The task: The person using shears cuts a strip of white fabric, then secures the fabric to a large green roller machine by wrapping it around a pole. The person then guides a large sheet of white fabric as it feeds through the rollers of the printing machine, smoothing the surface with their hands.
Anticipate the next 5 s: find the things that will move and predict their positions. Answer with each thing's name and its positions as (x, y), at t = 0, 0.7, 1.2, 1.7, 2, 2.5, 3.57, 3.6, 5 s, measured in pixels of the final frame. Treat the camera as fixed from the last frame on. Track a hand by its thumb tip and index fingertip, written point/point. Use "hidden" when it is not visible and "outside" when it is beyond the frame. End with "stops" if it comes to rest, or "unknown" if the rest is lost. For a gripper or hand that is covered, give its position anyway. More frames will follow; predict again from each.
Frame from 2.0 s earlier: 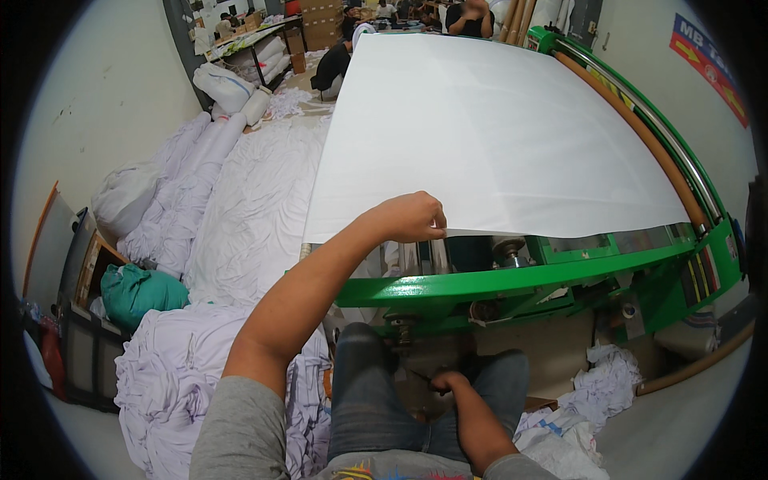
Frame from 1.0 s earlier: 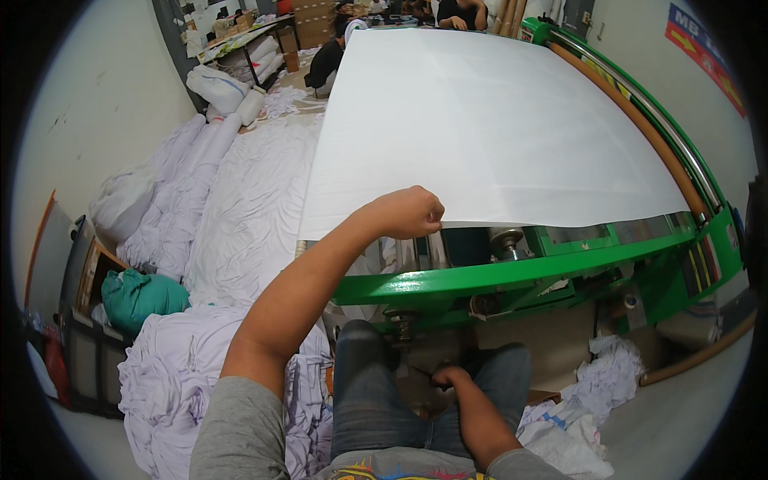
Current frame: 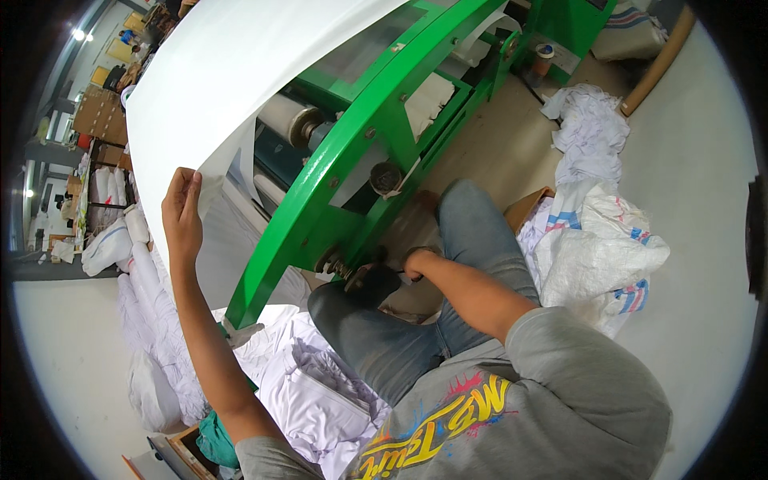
large white fabric sheet: (222, 66) (210, 77) (189, 87) (183, 108) (198, 108) (190, 106) (195, 112) (197, 111) (193, 95)
dark metal shears: (402, 271) (413, 273) (417, 272) (419, 272) (424, 271) (420, 271) stops
left hand: (197, 172)/(197, 185) (188, 170)/(190, 166) (188, 170)/(189, 169) (206, 170)/(208, 171) (244, 188)/(232, 186) (202, 175)/(197, 172) (201, 169)/(202, 163) (202, 169)/(202, 164) (239, 209)/(235, 213)
right hand: (418, 277)/(418, 274) (425, 275)/(426, 270) (426, 277)/(433, 269) (428, 277)/(434, 269) (429, 272)/(436, 263) (430, 277)/(436, 272) stops

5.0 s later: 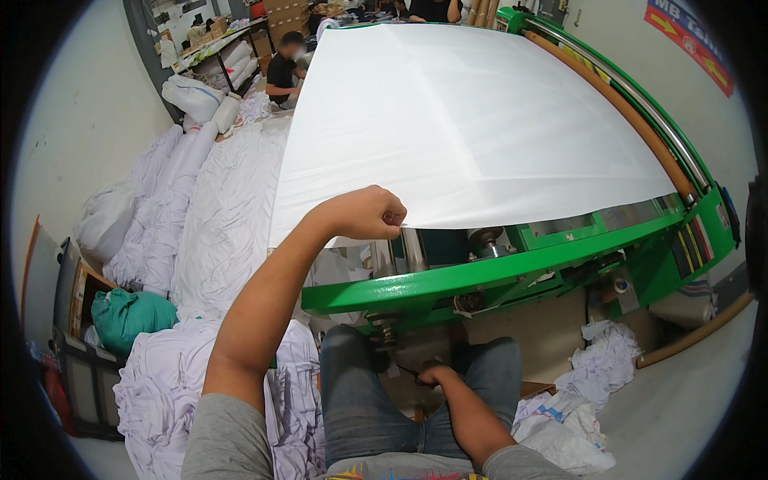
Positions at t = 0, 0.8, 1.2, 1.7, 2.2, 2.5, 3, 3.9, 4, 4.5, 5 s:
large white fabric sheet: (450, 126) (451, 129) (452, 128) (472, 125) (460, 128) (469, 123) (489, 117) (478, 142) (472, 140) (482, 134) (445, 125)
left hand: (395, 232)/(384, 229) (397, 243)/(423, 208) (397, 252)/(428, 223) (316, 231)/(274, 195) (307, 253)/(305, 212) (299, 238)/(308, 224) (303, 220)/(308, 215) (309, 246)/(305, 243) (312, 249)/(309, 240) (448, 305)/(464, 268) (391, 257)/(416, 206)
right hand: (419, 383)/(426, 381) (418, 383)/(426, 380) (420, 381)/(426, 378) (416, 375)/(420, 372) (408, 379)/(413, 376) (410, 374)/(413, 373) (416, 374)/(416, 369) (419, 387)/(423, 386) (421, 385)/(423, 386) (406, 386)/(409, 381) (412, 388)/(420, 384)

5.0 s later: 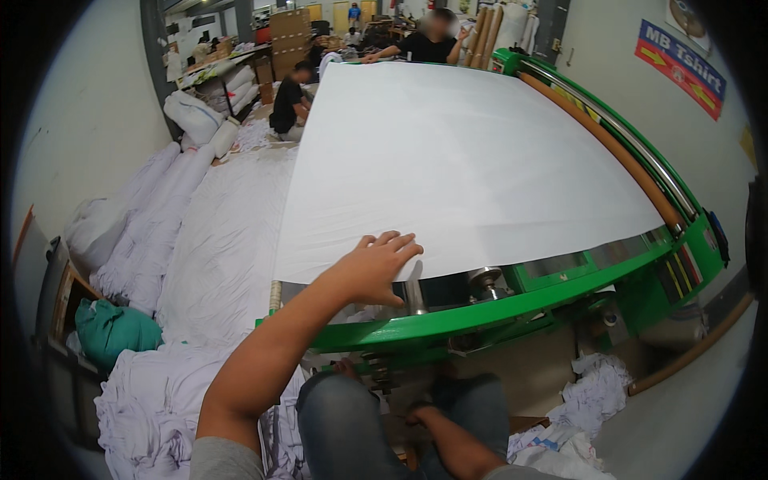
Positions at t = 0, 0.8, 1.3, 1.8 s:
left hand: (392, 297)/(417, 249) (318, 237)/(284, 204) (399, 295)/(400, 243) (417, 272)/(416, 269)

